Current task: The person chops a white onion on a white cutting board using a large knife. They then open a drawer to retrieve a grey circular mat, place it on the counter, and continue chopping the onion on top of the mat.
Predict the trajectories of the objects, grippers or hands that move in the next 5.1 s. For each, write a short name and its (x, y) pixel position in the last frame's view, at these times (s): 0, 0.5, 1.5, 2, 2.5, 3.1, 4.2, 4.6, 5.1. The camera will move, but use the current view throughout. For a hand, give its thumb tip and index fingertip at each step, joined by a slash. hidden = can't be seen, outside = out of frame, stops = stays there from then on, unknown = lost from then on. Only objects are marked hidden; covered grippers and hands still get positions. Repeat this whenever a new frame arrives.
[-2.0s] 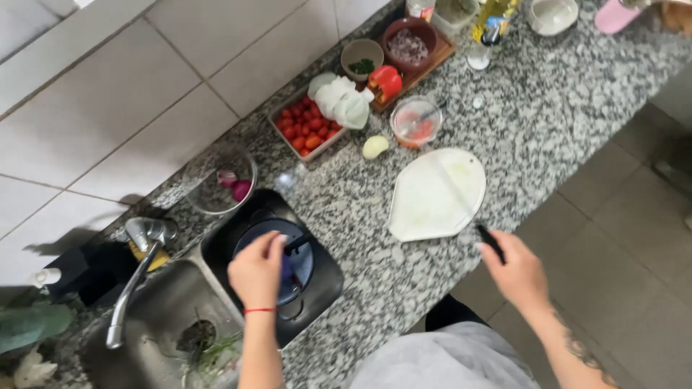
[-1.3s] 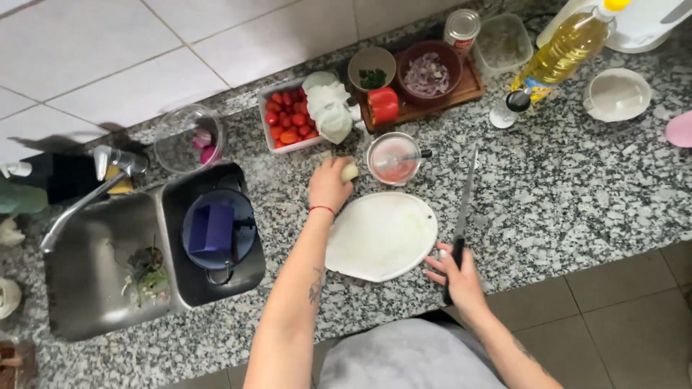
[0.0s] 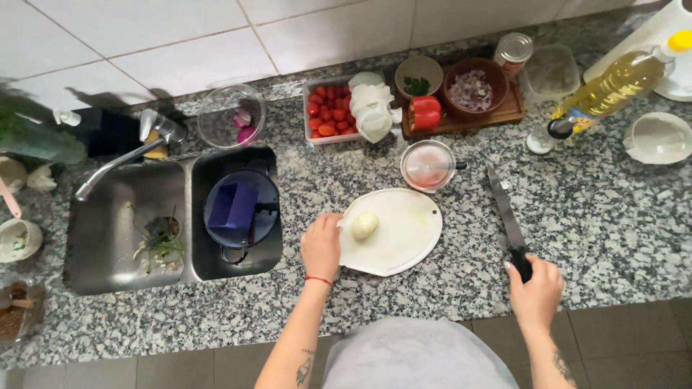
large black-handled knife: (510, 225) (510, 228) (417, 238) (413, 242) (399, 244) (429, 234) (423, 238) (410, 238) (406, 231)
peeled white onion: (364, 226) (356, 218) (363, 226) (361, 220) (364, 224) (370, 221) (387, 235) (390, 233) (392, 231)
curved outer onion layer: hidden hidden hidden (343, 209) (325, 203) (316, 199) stops
left hand: (337, 230)/(341, 219) (324, 233)/(348, 213) (350, 208)/(348, 204) (344, 216)/(342, 206) (323, 202)/(323, 196) (383, 230)/(362, 203) (385, 245)/(391, 224) (397, 242)/(395, 222) (393, 238)/(393, 227)
right hand: (510, 264)/(527, 258) (508, 256)/(518, 253) (436, 274)/(442, 263) (432, 277)/(434, 256) (424, 278)/(417, 248) (444, 267)/(446, 258) (439, 272)/(444, 266) (431, 272)/(434, 269) (429, 270)/(437, 275)

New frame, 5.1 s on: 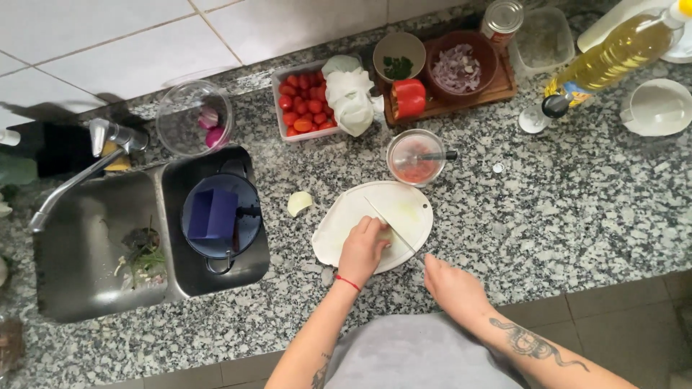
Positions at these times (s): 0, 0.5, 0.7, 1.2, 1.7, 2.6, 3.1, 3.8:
large black-handled knife: (398, 233) (396, 236) (407, 223) (405, 233) (457, 263) (443, 263) (432, 256) (399, 248)
peeled white onion: (383, 233) (372, 231) (368, 235) (369, 235) (370, 235) (369, 236) (370, 233) (376, 234)
left hand: (385, 242)/(384, 231) (375, 242)/(371, 226) (370, 241)/(354, 220) (403, 223)/(402, 214) (384, 205)/(378, 195) (379, 249)/(364, 220) (379, 251)/(370, 224) (382, 244)/(381, 224)
right hand: (425, 273)/(433, 278) (421, 260)/(425, 263) (434, 259)/(434, 241) (430, 259)/(422, 227) (491, 306)/(486, 274) (468, 298)/(465, 279) (450, 299)/(452, 289) (414, 283)/(420, 287)

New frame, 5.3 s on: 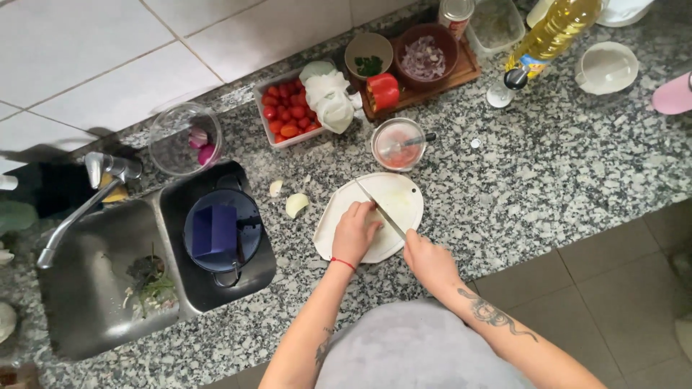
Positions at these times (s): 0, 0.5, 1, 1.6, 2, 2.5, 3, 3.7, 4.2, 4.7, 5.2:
large black-handled knife: (389, 219) (380, 211) (378, 210) (386, 217) (383, 215) (375, 209) (383, 216) (375, 210) (382, 215) stops
right hand: (408, 246)/(412, 247) (397, 237)/(400, 231) (396, 236)/(400, 235) (406, 244)/(410, 247) (400, 240)/(403, 238) (394, 234)/(397, 228) (400, 242)/(405, 245) (393, 235)/(396, 227) (399, 242)/(403, 243) stops

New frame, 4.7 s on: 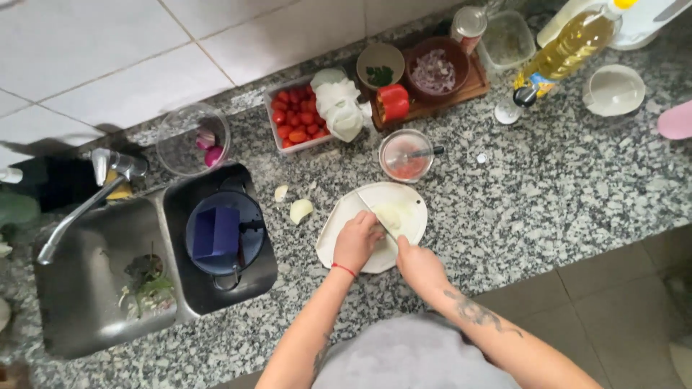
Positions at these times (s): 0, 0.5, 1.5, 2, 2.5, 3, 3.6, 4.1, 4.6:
right hand: (403, 253)/(406, 249) (405, 255)/(408, 252) (403, 252)/(406, 256) (397, 240)/(398, 242) (403, 254)/(405, 242) (404, 256)/(408, 256) (402, 251)/(406, 249) (398, 247)/(403, 240) (408, 255)/(412, 260)

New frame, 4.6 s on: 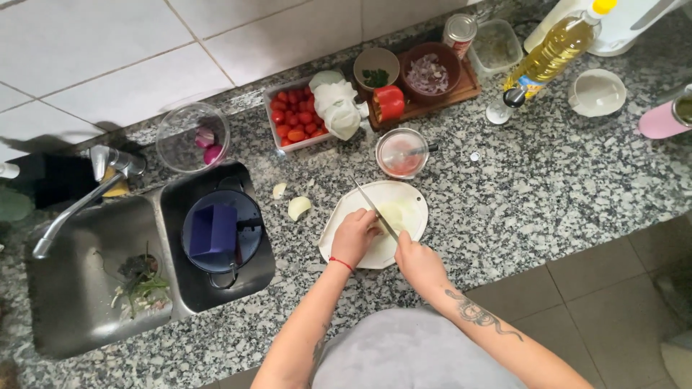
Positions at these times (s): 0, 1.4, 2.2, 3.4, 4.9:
right hand: (405, 247)/(409, 252) (397, 245)/(403, 247) (392, 239)/(395, 237) (397, 246)/(401, 247) (395, 241)/(400, 241)

